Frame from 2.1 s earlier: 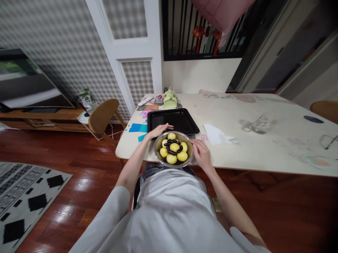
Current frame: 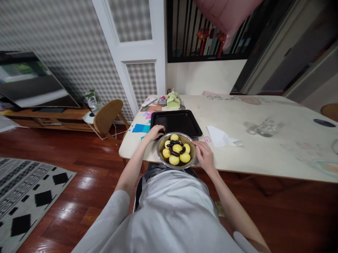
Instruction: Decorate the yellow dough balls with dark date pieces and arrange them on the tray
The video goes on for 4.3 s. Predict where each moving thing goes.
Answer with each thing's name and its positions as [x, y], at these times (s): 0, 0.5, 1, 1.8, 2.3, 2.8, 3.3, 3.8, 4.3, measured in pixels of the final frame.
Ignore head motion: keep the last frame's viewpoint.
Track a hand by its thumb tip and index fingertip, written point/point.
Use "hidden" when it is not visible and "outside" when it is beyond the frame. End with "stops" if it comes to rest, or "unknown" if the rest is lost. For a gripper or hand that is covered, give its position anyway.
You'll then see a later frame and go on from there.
dark date piece: [162, 131] [163, 134] [169, 147] [170, 145] hidden hidden hidden [174, 144] [174, 145]
left hand: [163, 134]/[165, 133] [166, 136]/[167, 134] [174, 149]/[176, 148] [174, 146]/[177, 146] [179, 148]/[184, 150] [179, 148]/[184, 150] [178, 148]/[183, 149] [175, 146]/[179, 144] [177, 149]/[181, 143]

